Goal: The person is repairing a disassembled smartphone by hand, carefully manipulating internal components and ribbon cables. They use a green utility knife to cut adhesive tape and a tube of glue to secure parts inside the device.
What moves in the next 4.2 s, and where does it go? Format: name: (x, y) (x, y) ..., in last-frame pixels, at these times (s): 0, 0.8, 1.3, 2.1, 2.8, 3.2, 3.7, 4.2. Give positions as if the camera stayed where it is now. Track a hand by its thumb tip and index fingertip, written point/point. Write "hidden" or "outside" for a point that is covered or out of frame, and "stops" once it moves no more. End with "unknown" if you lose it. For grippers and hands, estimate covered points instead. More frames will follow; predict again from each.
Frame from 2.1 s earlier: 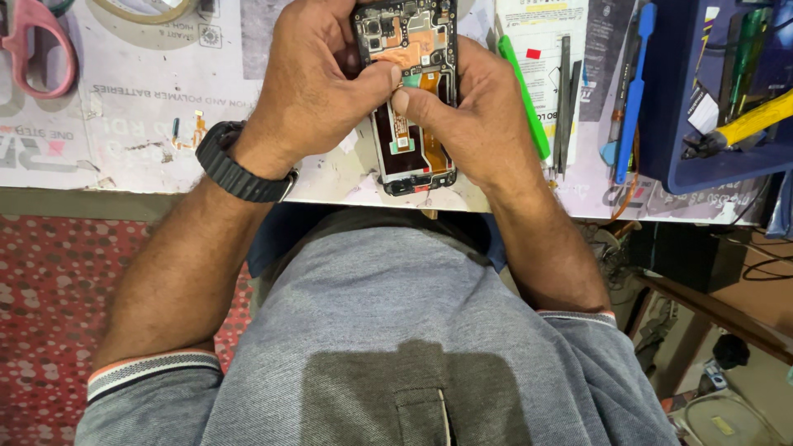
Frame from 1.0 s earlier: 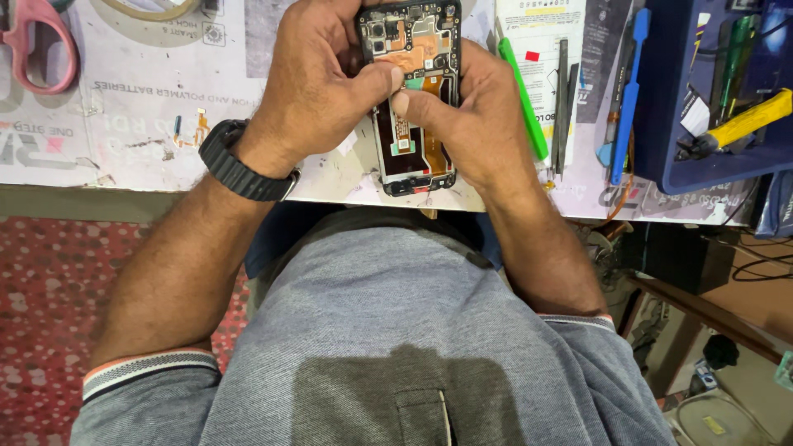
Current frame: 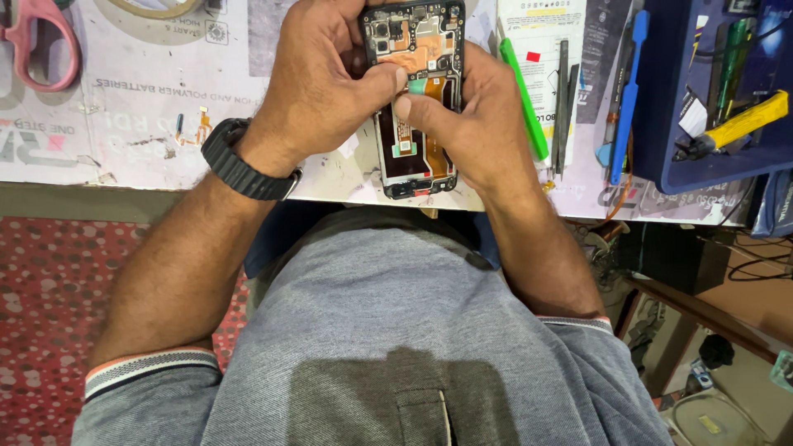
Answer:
left hand: (402, 67)/(416, 19) (402, 62)/(417, 20) (400, 64)/(414, 14) (403, 66)/(420, 12) (400, 65)/(415, 22) (402, 65)/(409, 39) (389, 63)/(379, 78) (397, 64)/(401, 51)
right hand: (399, 102)/(403, 64) (408, 105)/(407, 68) (405, 106)/(402, 66) (397, 98)/(403, 62) (410, 90)/(403, 66) (410, 91)/(403, 70) (405, 105)/(412, 61) (410, 89)/(404, 65)

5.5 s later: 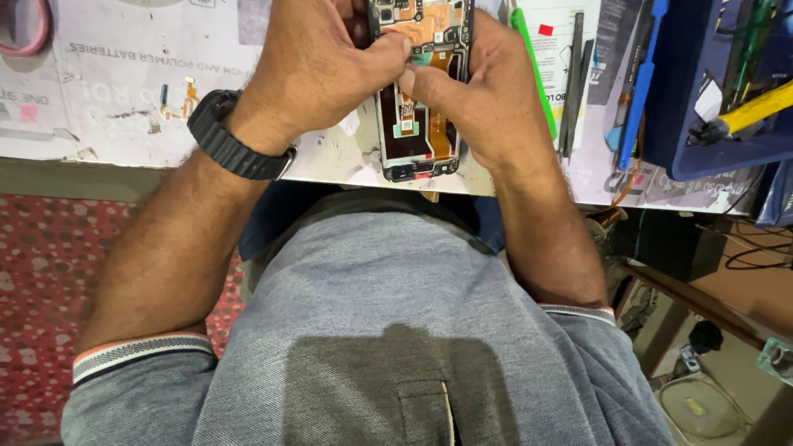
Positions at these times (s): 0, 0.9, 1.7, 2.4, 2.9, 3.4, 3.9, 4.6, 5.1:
left hand: (396, 40)/(398, 34) (396, 40)/(381, 55) (388, 39)/(371, 61) (385, 35)/(378, 49) (380, 32)/(378, 45) (379, 36)/(376, 44) (394, 37)/(393, 49) unknown
right hand: (406, 77)/(409, 38) (401, 97)/(411, 53) (393, 113)/(415, 50) (400, 117)/(415, 37) (400, 119)/(415, 29) (401, 117)/(420, 27) (401, 116)/(422, 19) (407, 110)/(422, 28) (404, 117)/(425, 16)

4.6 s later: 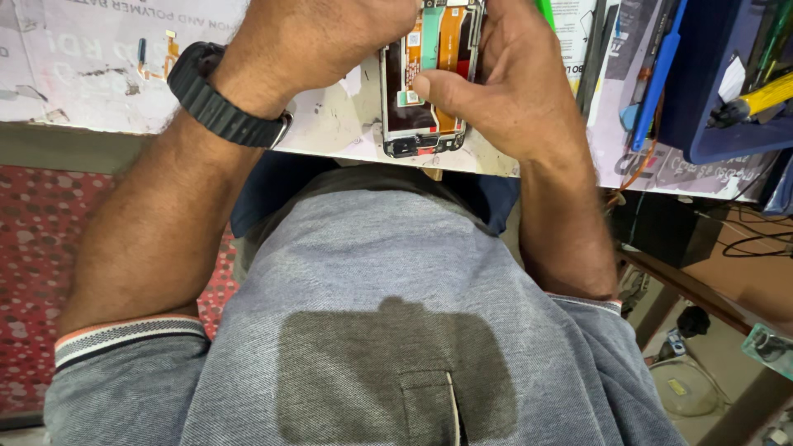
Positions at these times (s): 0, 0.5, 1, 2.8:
disassembled smartphone: (429, 47) (429, 45) (420, 4) outside
right hand: (415, 83)/outside (411, 90)/outside (429, 70)/(444, 5) (420, 59)/(421, 26)

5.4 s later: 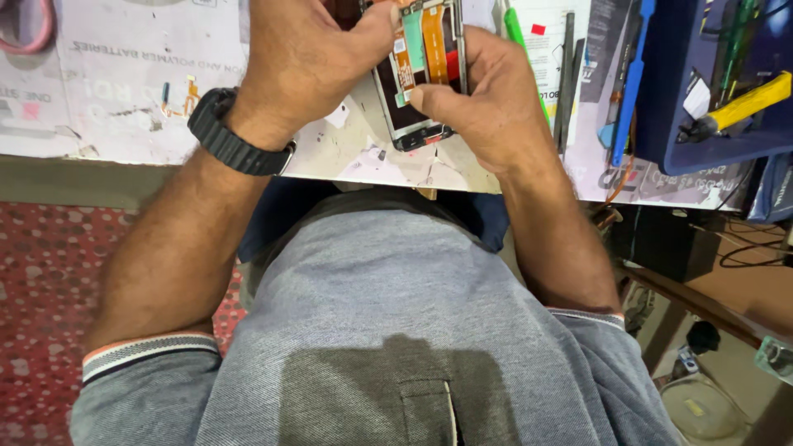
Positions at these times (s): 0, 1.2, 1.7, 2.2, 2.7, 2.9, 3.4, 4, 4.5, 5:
disassembled smartphone: (414, 45) (414, 45) (413, 52) (418, 58) (419, 61) (416, 58) (420, 62) (417, 59) (410, 58) (418, 58)
right hand: (413, 93)/(414, 59) (397, 79)/(409, 21) (425, 112)/(410, 51) (410, 100)/(411, 35) (400, 67)/(407, 21) (402, 74)/(406, 17) (414, 57)/(411, 12) (420, 49)/(412, 20) (412, 53)/(409, 14) (421, 45)/(414, 16)

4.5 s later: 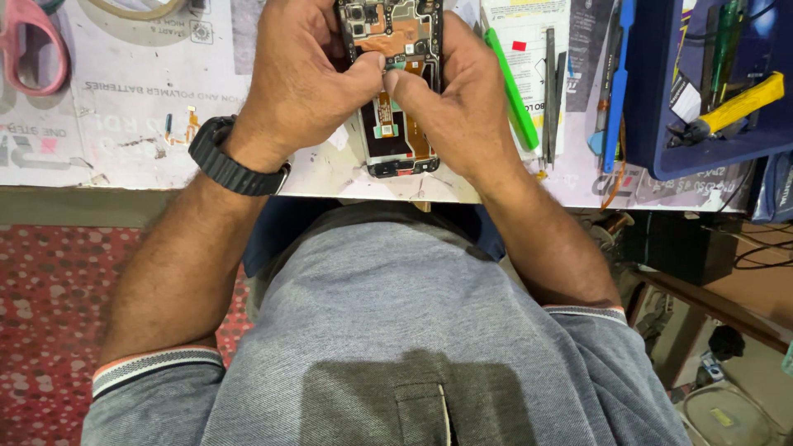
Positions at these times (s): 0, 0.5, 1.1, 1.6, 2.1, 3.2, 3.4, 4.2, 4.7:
left hand: (381, 53)/(384, 37) (376, 54)/(380, 42) (366, 65)/(383, 37) (382, 48)/(379, 47) (372, 37)/(359, 56) (374, 48)/(376, 34) (377, 43)/(374, 42) (385, 54)/outside (387, 51)/(388, 20)
right hand: (395, 74)/(390, 39) (403, 67)/(396, 40) (403, 68)/(392, 40) (418, 79)/(397, 45) (417, 130)/(406, 69) (404, 98)/(408, 85) (403, 124)/(409, 85) (417, 72)/(416, 73) (421, 59)/(413, 60)

